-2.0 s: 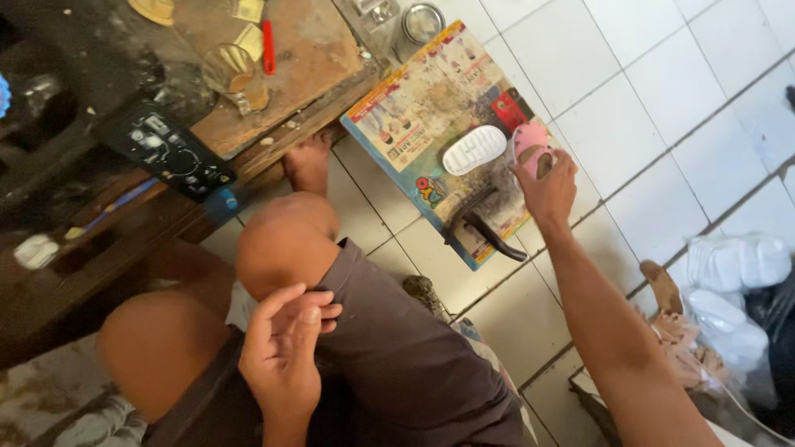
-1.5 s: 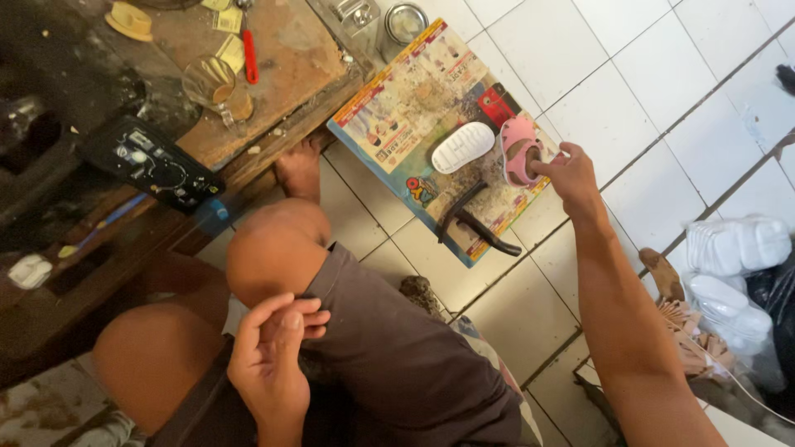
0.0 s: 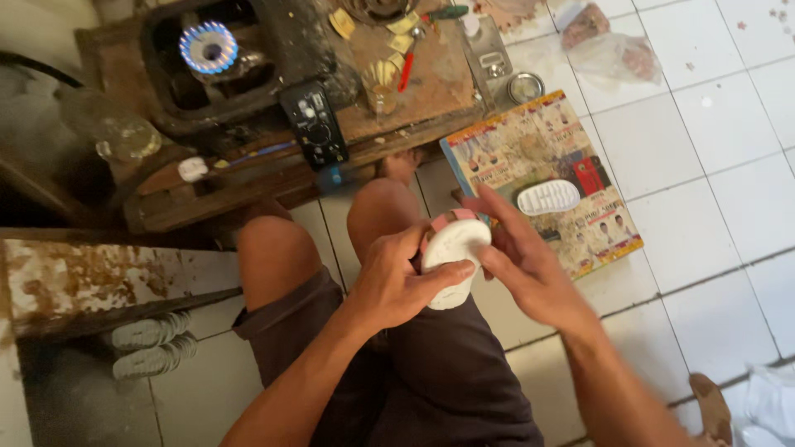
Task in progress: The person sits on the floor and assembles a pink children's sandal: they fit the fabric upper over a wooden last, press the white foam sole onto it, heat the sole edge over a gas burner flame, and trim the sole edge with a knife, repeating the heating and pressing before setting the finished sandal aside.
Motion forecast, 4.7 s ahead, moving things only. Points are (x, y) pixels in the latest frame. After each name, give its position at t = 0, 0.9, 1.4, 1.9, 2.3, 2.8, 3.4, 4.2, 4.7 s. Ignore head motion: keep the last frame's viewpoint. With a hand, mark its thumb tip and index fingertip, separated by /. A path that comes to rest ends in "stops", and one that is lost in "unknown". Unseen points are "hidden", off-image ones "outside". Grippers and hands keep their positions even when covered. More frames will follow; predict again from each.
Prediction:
pink sandal with white sole on wooden last: (452, 258) (370, 310) (361, 282) (484, 173) (494, 157) (495, 158) (511, 134) (347, 243) (344, 273)
left hand: (465, 270)/(452, 244) (354, 331)/(364, 271) (354, 295)/(319, 242) (435, 258)/(419, 216) (440, 270)/(444, 239) (440, 271)/(444, 241) (438, 269)/(445, 241) (346, 264)/(335, 261) (345, 310)/(341, 266)
right hand: (490, 253)/(488, 195) (431, 292)/(389, 268) (415, 308)/(393, 262) (492, 183)/(501, 184) (493, 165)/(523, 155) (496, 165)/(517, 153) (519, 159)/(497, 149) (426, 255)/(407, 200) (399, 278)/(364, 252)

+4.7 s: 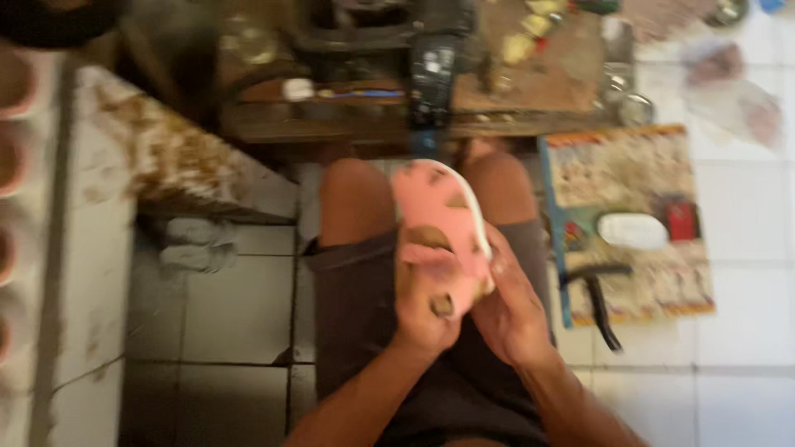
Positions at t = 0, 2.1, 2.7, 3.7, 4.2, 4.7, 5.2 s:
pink braided-strap sandal upper on wooden last: hidden hidden outside (497, 225) (420, 325) (442, 368) (442, 368)
white foam sole: (632, 230) (632, 230) (632, 230) (632, 230) (632, 230) (639, 226) (589, 201)
left hand: (432, 269)/(438, 227) outside unknown

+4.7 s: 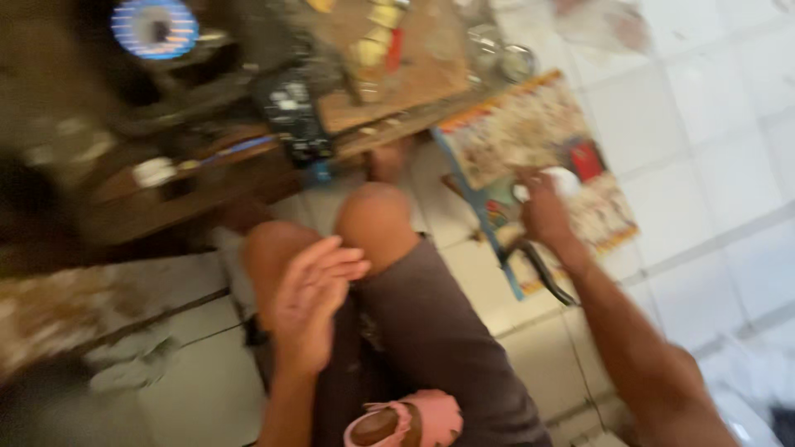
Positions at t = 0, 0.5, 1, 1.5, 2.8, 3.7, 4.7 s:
pink braided-strap sandal upper on wooden last: (407, 421) (407, 421) (370, 408) (384, 256) (345, 93) (321, 103) outside
white foam sole: (550, 184) (494, 186) (202, 280) outside outside (98, 9) (168, 179)
left hand: (335, 280)/(332, 242) (349, 268)/(335, 229) (209, 283)/(224, 241) outside (155, 25)/outside (144, 42)/outside (115, 187)/(171, 134)
right hand: (516, 201)/(513, 171) (500, 177)/(501, 163) (371, 397)/(375, 384) (395, 222)/(363, 238) (383, 48)/(336, 66) (350, 53)/(317, 65) outside

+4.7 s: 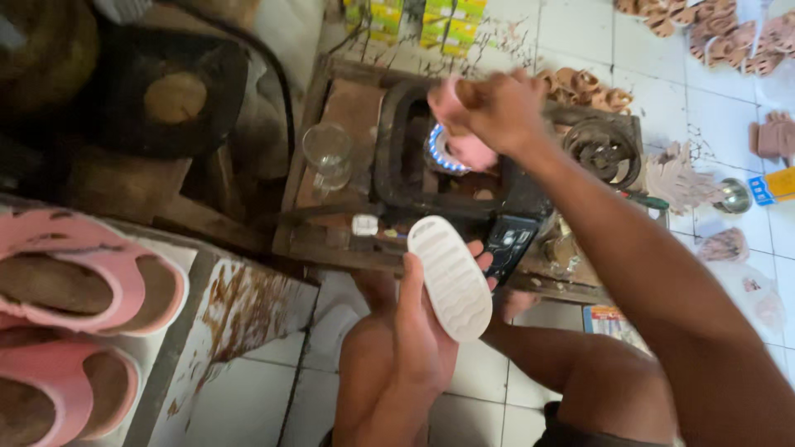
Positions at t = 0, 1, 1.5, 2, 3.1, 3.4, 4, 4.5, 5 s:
pink braided-strap sandal upper on wooden last: (462, 124) (480, 150) (640, 416) outside outside outside outside outside outside
white foam sole: (450, 278) (443, 268) (506, 328) outside outside outside outside outside outside
left hand: (403, 259)/(451, 236) (404, 246)/(441, 228) (465, 301)/(508, 273) outside/(522, 396) outside/(505, 423) outside outside outside outside
right hand: (453, 120)/(475, 116) (486, 132)/(495, 139) (687, 398)/(630, 366) outside outside outside outside outside outside

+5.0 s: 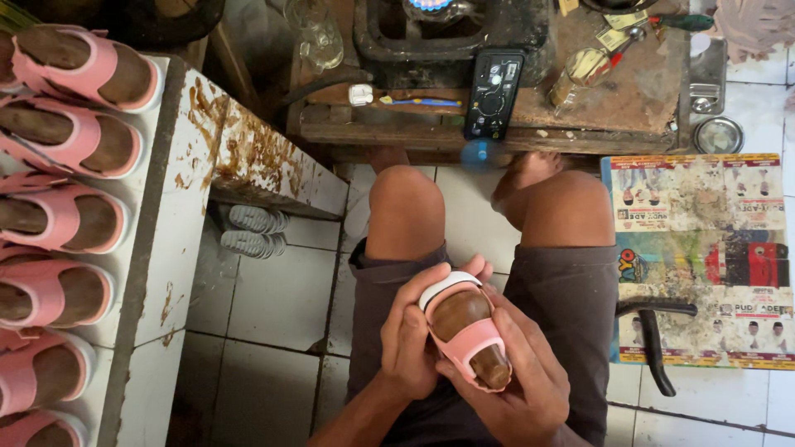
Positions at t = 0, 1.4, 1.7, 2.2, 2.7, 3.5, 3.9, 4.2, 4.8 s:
pink braided-strap sandal upper on wooden last: (468, 334) (472, 330) (474, 328) (474, 332) (499, 347) (518, 413) (504, 407) (499, 407) (496, 415)
white foam sole: (441, 289) (443, 288) (444, 287) (446, 294) (470, 313) (501, 368) (494, 353) (492, 358) (490, 370)
left hand: (409, 312)/(445, 269) (413, 312)/(444, 274) (412, 309)/(447, 273) (418, 317)/(445, 278) (420, 275)/(450, 254) (479, 370)/(516, 353) (469, 362)/(494, 356) (463, 364)/(488, 362) (459, 375)/(485, 371)
right hand: (437, 355)/(500, 305) (438, 355)/(500, 297) (441, 346)/(490, 292) (440, 349)/(486, 295) (474, 367)/(515, 317) (550, 413)/(557, 370) (520, 398)/(533, 354) (514, 406)/(527, 363) (507, 417)/(525, 373)

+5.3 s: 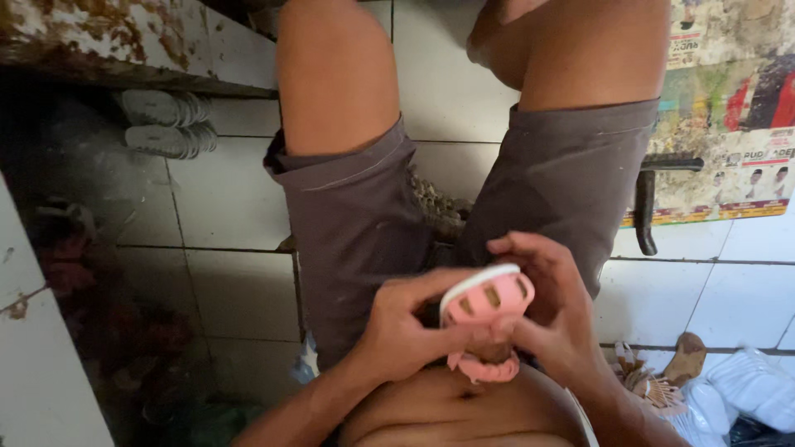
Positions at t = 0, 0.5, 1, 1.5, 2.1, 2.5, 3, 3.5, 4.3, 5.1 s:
pink braided-strap sandal upper on wooden last: (487, 320) (430, 248) (429, 245) (442, 136) (507, 11) (510, 11) (508, 37) (461, 190) (464, 242) (460, 243)
white foam sole: (475, 281) (474, 220) (471, 217) (495, 144) (506, 58) (513, 59) (504, 77) (512, 173) (508, 211) (504, 219)
left hand: (481, 326)/(480, 269) (429, 231)/(430, 162) (435, 238)/(420, 170) (483, 189)/(464, 60) (531, 80)/outside (547, 72)/outside (538, 70)/outside (447, 191)/(440, 69) (492, 276)/(484, 182) (495, 282)/(488, 191)
right hand: (496, 317)/(516, 239) (516, 290)/(535, 210) (496, 278)/(498, 200) (466, 251)/(499, 166) (544, 87)/(574, 15) (541, 82)/(575, 33) (542, 109)/(577, 74) (464, 281)/(487, 183) (517, 240)/(527, 154) (523, 229)/(520, 177)

